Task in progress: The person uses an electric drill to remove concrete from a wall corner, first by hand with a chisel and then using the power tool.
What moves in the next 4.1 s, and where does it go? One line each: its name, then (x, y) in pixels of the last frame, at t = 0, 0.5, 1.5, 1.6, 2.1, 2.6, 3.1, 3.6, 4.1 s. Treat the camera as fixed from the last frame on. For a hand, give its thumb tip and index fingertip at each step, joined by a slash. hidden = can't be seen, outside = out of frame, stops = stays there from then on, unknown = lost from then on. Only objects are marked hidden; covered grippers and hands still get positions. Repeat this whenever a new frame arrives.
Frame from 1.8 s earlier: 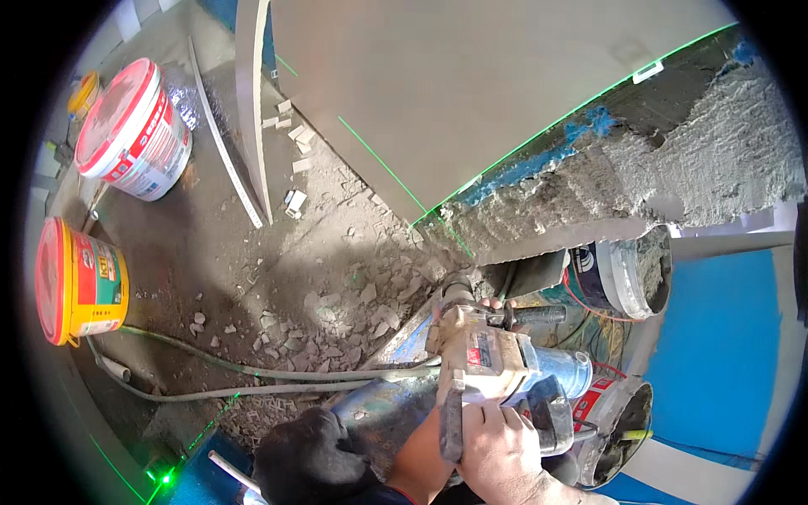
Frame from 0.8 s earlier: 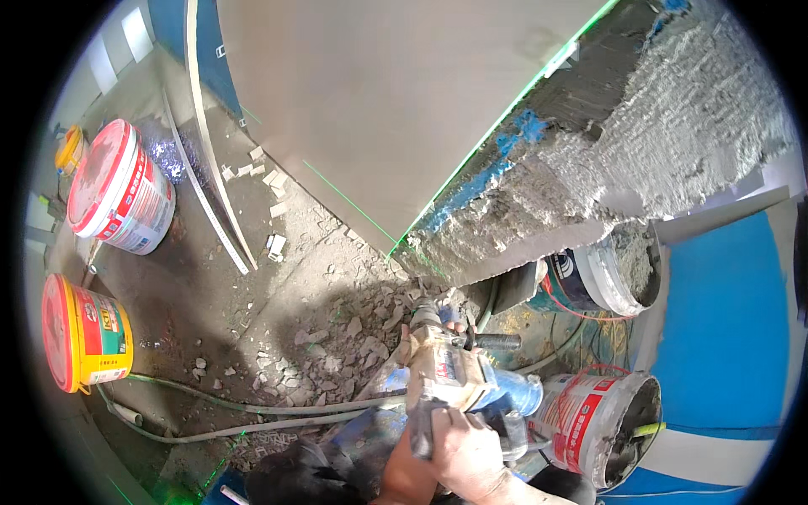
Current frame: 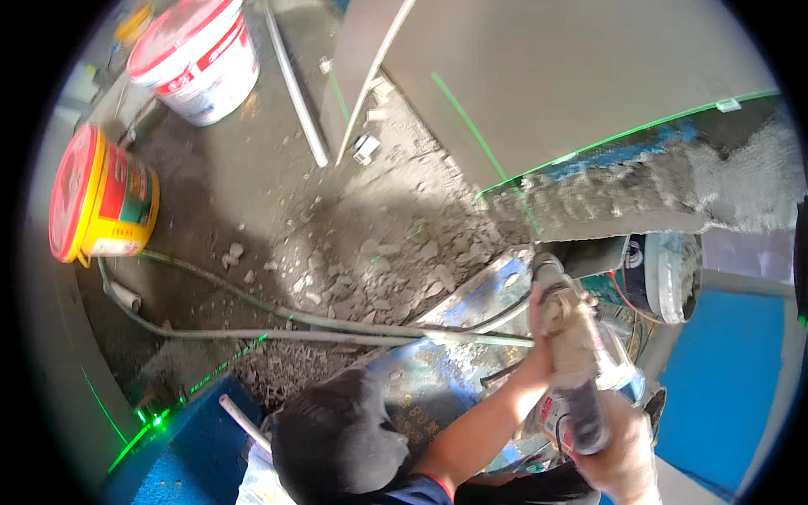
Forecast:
blue and grey rotary hammer drill: (574, 347) (618, 297) (598, 261) (595, 258) (627, 260) (613, 250) (587, 264) (580, 251) (588, 238)
left hand: (534, 281)/(581, 294) (558, 258)/(597, 251) (537, 237)/(573, 224) (536, 235)/(571, 223) (555, 239)/(592, 222) (544, 235)/(582, 216) (533, 246)/(567, 228) (525, 237)/(557, 219) (535, 233)/(569, 213)
right hand: (578, 436)/(590, 398) (647, 361)/(657, 339) (627, 311)/(630, 287) (627, 307)/(629, 282) (672, 311)/(685, 255) (654, 288)/(662, 231) (610, 309)/(609, 281) (605, 295)/(605, 267) (624, 270)/(623, 238)

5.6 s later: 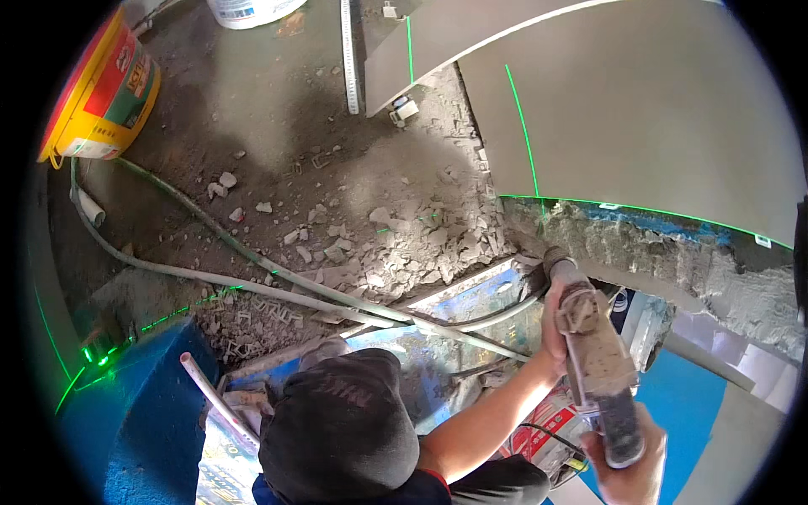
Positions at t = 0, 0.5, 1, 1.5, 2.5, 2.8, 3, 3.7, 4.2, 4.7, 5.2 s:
blue and grey rotary hammer drill: (596, 350) (533, 359) (529, 349) (516, 332) (508, 338) (504, 327) (509, 321) (551, 374) (537, 348) (549, 392) (558, 430)
left hand: (553, 279)/(594, 294) (505, 285)/(554, 309) (495, 277)/(544, 299) (481, 266)/(515, 278) (489, 264)/(527, 290) (488, 260)/(527, 285) (484, 247)/(523, 272) (529, 277)/(552, 309) (508, 265)/(538, 296) (516, 319)/(542, 337) (535, 359)/(552, 373)
right hand: (599, 435)/(614, 410) (496, 426)/(515, 407) (481, 410)/(502, 400) (494, 388)/(513, 381) (468, 400)/(492, 388) (468, 383)/(488, 371) (487, 371)/(506, 362) (527, 443)/(542, 434) (533, 416)/(549, 400) (551, 460)/(566, 443) (561, 486)/(568, 476)

